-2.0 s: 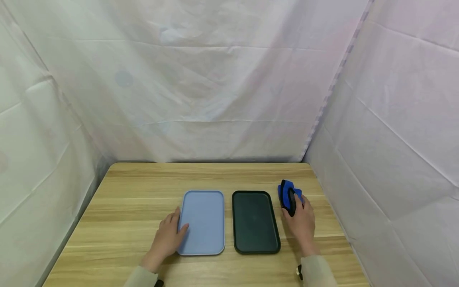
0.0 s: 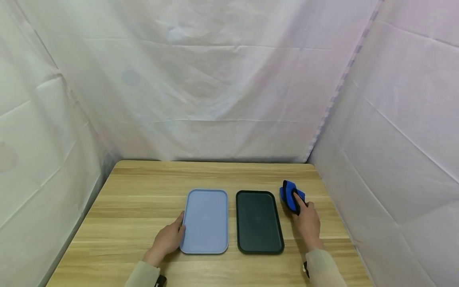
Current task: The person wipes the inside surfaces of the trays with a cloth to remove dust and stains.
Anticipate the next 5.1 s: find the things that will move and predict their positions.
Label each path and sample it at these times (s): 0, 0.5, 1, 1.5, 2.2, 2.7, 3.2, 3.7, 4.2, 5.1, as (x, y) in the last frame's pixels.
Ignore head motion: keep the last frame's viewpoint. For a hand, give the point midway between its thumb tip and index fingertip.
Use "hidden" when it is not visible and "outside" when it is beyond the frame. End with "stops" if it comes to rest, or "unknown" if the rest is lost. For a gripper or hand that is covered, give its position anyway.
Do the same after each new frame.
blue cloth with black trim: (292, 197) (280, 198) (265, 201) (246, 201) (229, 201) (222, 198) (220, 197) (217, 198) (214, 199) (208, 198)
right hand: (296, 205) (284, 205) (267, 209) (248, 210) (230, 208) (224, 206) (220, 204) (216, 206) (212, 208) (205, 207)

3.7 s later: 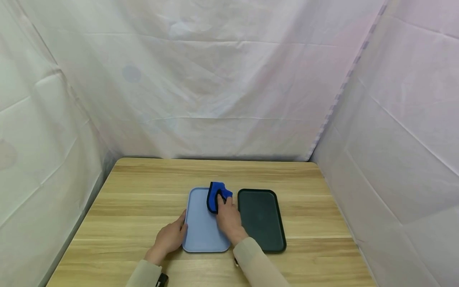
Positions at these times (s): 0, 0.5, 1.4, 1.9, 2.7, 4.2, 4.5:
blue cloth with black trim: (219, 197) (216, 198) (209, 196) (207, 197) (200, 198) (197, 209) (197, 212)
right hand: (218, 205) (214, 206) (206, 206) (203, 205) (197, 206) (193, 219) (193, 222)

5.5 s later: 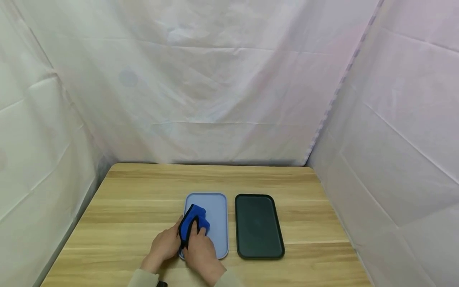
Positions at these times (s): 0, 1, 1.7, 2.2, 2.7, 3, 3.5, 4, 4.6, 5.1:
blue cloth with black trim: (194, 223) (197, 227) (204, 229) (209, 230) (210, 229) (211, 227) (212, 220) (213, 214) (213, 207) (213, 203)
right hand: (189, 236) (194, 240) (201, 240) (207, 242) (212, 239) (213, 236) (214, 230) (214, 223) (214, 216) (214, 212)

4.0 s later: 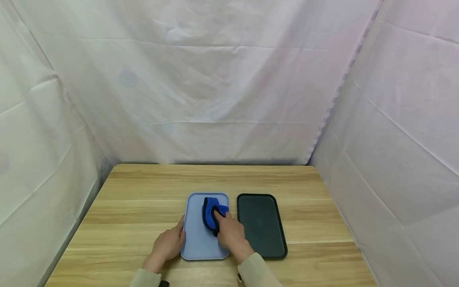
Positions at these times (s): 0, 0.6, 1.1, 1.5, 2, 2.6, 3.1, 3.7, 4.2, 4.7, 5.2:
blue cloth with black trim: (214, 214) (215, 207) (215, 203) (214, 202) (212, 202) (206, 202) (202, 202) (197, 205) (196, 210) (195, 214) (195, 219)
right hand: (216, 223) (216, 216) (215, 212) (212, 211) (208, 209) (203, 208) (197, 209) (194, 213) (193, 219) (192, 225) (191, 230)

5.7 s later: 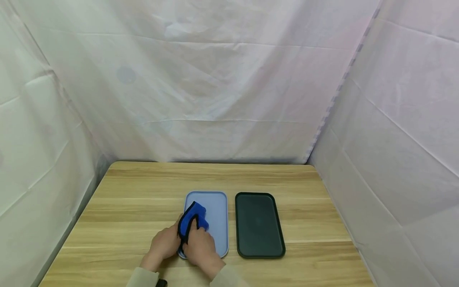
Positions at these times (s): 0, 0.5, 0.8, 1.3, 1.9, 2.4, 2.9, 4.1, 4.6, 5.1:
blue cloth with black trim: (192, 222) (192, 225) (195, 229) (199, 229) (208, 229) (212, 227) (212, 227) (213, 217) (213, 209) (213, 205)
right hand: (188, 232) (189, 238) (191, 241) (197, 242) (207, 241) (212, 239) (212, 239) (214, 226) (213, 220) (213, 214)

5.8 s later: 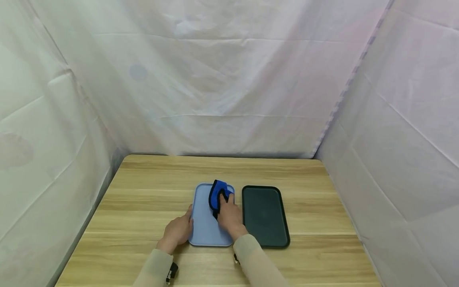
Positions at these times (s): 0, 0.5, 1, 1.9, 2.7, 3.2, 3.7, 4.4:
blue cloth with black trim: (219, 196) (217, 196) (213, 196) (205, 198) (204, 205) (202, 211) (202, 214) (208, 218)
right hand: (219, 205) (217, 204) (212, 204) (203, 206) (201, 214) (200, 219) (199, 225) (206, 229)

